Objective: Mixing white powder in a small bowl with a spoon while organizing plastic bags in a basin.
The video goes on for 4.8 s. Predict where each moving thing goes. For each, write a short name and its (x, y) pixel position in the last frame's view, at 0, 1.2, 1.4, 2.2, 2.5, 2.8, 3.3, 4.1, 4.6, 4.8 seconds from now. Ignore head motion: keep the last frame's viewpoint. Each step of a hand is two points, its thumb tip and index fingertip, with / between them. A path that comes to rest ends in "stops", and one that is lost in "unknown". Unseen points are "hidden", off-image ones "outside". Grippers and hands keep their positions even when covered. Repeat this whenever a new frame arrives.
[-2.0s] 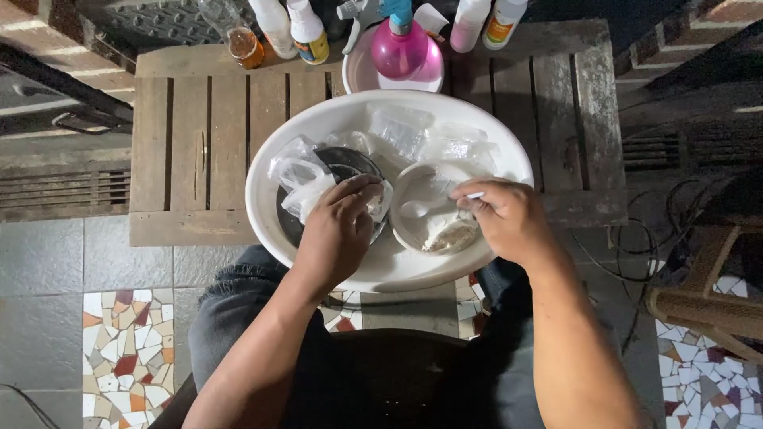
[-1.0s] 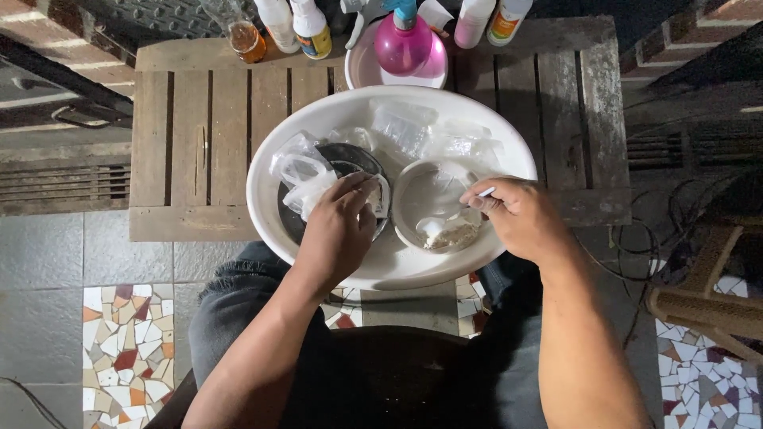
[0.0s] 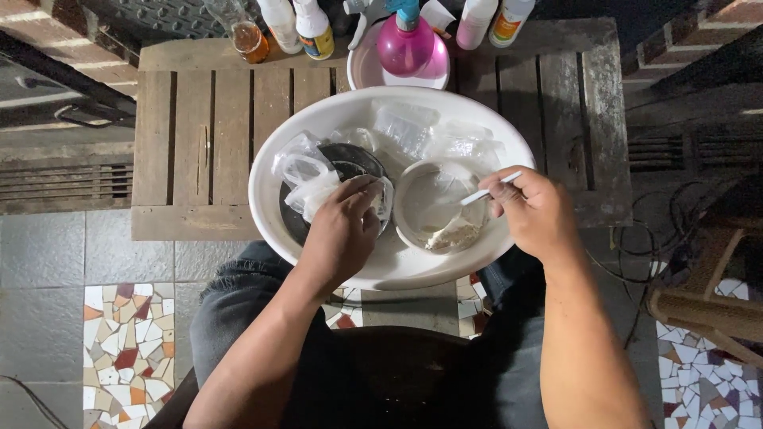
white plastic spoon: (475, 197) (449, 217) (443, 223) (443, 226) (444, 224) (444, 227) (462, 229) (457, 222) (471, 208) (468, 210)
small clear plastic bag with white powder: (379, 198) (369, 187) (367, 188) (370, 193) stops
left hand: (370, 210)/(382, 185) (362, 199)/(361, 172) (358, 193)/(355, 174) (360, 207)/(369, 179) (358, 207)/(368, 178) (359, 208)/(368, 179) (357, 208)/(367, 180) (357, 208)/(369, 180) (357, 207)/(369, 179) (361, 209)/(374, 183)
right hand: (489, 182)/(480, 187) (451, 202)/(440, 208) (442, 211)/(428, 220) (445, 226)/(445, 238) (450, 221)/(445, 230) (447, 223)/(439, 235) (461, 223)/(456, 233) (465, 213)/(458, 224) (488, 201)/(483, 206) (481, 202)/(476, 203)

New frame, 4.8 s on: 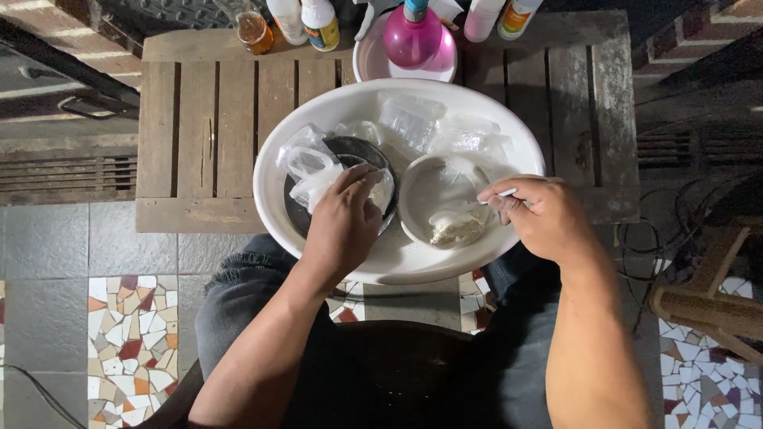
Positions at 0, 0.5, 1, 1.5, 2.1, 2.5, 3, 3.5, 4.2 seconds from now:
white plastic spoon: (475, 205) (465, 209) (461, 207) (485, 190) (427, 201) (465, 182) (486, 186) stops
left hand: (366, 203)/(380, 176) (371, 206)/(384, 179) (372, 207)/(386, 178) (373, 205)/(387, 175) (380, 206)/(390, 175) (367, 196)/(375, 166) (358, 190)/(376, 160) (364, 200)/(391, 176) (371, 178)/(362, 176)
right hand: (488, 197)/(483, 198) (478, 198)/(472, 199) (475, 197)/(471, 196) (505, 173)/(496, 175) (427, 206)/(420, 199) (490, 179)/(484, 179) (515, 175)/(521, 173) (402, 208)/(411, 219) (419, 190)/(404, 193)

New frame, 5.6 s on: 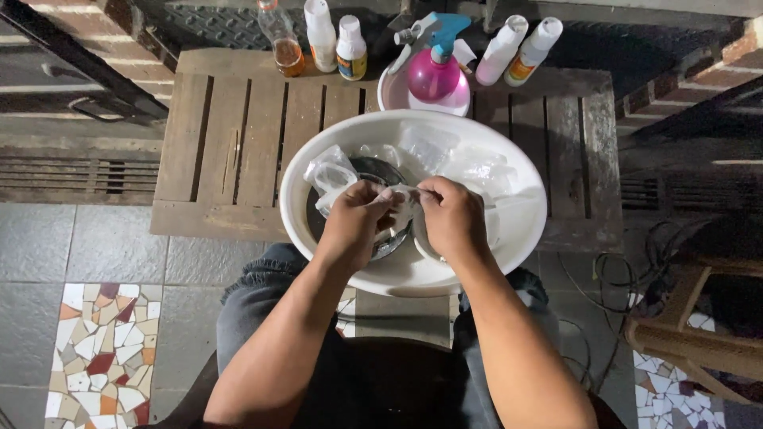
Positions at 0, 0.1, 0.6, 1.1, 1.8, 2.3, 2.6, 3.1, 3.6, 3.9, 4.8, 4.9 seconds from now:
small clear plastic bag with white powder: (402, 205) (403, 198) (402, 194) (406, 204) (393, 199) (391, 200) (393, 203) (388, 209) (384, 212) (384, 213) (390, 200) (392, 202)
left hand: (392, 191)/(396, 196) (389, 190)/(394, 195) (409, 193)/(393, 188) (396, 203)/(395, 197) (387, 199)/(381, 196) (383, 201)/(392, 201) (382, 202)/(391, 203) (379, 200)/(385, 201) (379, 199)/(383, 193) (380, 191)/(377, 189) (386, 198)/(374, 183) (372, 193)/(366, 188)
right hand: (425, 192)/(419, 187) (421, 188)/(420, 187) (417, 178)/(415, 183) (406, 181)/(403, 180) (409, 217)/(399, 208) (408, 227)/(401, 220) (407, 227)/(407, 227) (416, 235)/(415, 252) (406, 229)/(398, 211) (393, 208)/(404, 210) (413, 187)/(411, 182) (410, 189)/(406, 187)

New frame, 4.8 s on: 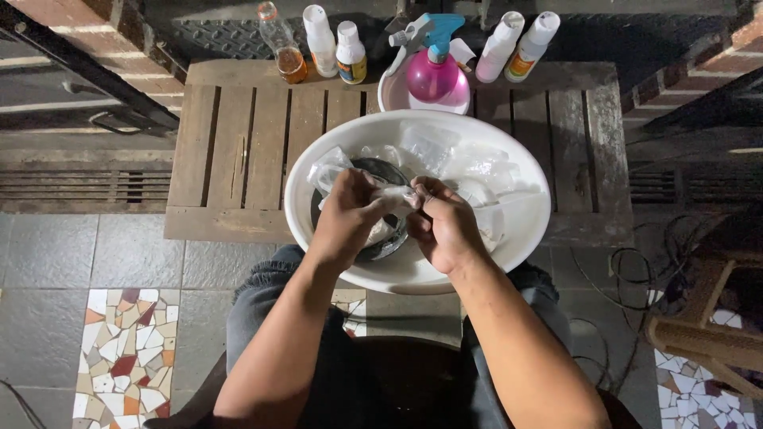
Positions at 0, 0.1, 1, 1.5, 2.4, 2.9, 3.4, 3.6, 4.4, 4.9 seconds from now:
white plastic spoon: (497, 201) (497, 201) (497, 201) (497, 201) (489, 207) (486, 207) (505, 203) (509, 209) (511, 218) (505, 219)
left hand: (390, 198)/(378, 184) (376, 194)/(370, 189) (383, 204)/(397, 191) (392, 202)/(399, 196) stops
right hand: (417, 187)/(414, 182) (413, 189)/(409, 186) (411, 225)/(404, 219) (404, 232)/(400, 237) (510, 206)/(511, 201) (519, 204)/(514, 216) (537, 204)/(538, 201) (539, 208)/(537, 206) (537, 217)/(532, 215) (531, 217)/(526, 218)

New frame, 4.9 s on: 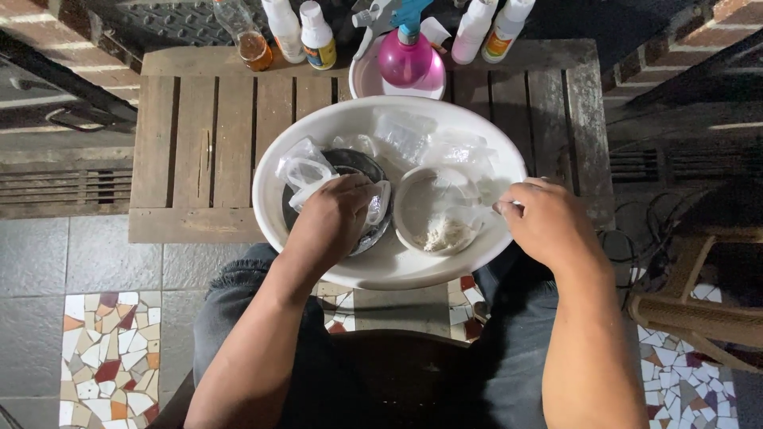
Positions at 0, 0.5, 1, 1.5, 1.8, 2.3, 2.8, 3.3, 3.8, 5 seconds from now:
white plastic spoon: (483, 210) (488, 206) (458, 200) (409, 196) (388, 207) (394, 202) (486, 189) (486, 194) (478, 199) (438, 187)
right hand: (508, 207)/(504, 208) (514, 199)/(511, 198) (476, 195)/(478, 190) (422, 196)/(427, 194) (390, 206)/(391, 204) (417, 204)/(407, 203) (524, 180)/(506, 177) (512, 181)/(495, 185) (508, 185)/(492, 188) (480, 172)/(465, 173)

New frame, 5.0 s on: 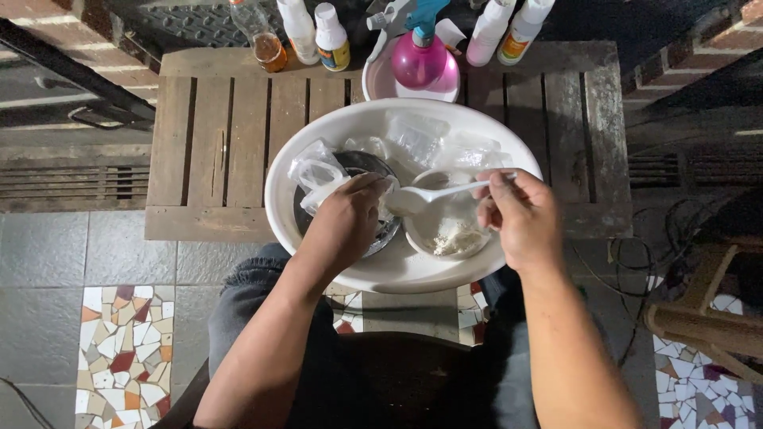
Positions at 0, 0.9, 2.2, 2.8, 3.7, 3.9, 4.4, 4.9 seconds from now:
white plastic spoon: (451, 191) (404, 197) (477, 213) (476, 225) (481, 232) stops
left hand: (373, 203)/(387, 188) (370, 199)/(381, 182) (371, 199)/(379, 176) stops
right hand: (493, 176)/(479, 176) (415, 200)/(412, 194) (493, 199)/(482, 203) (489, 219)/(480, 225) (493, 220)/(491, 234) (498, 218)/(492, 230) (509, 223)/(498, 229) (505, 226)/(495, 232)

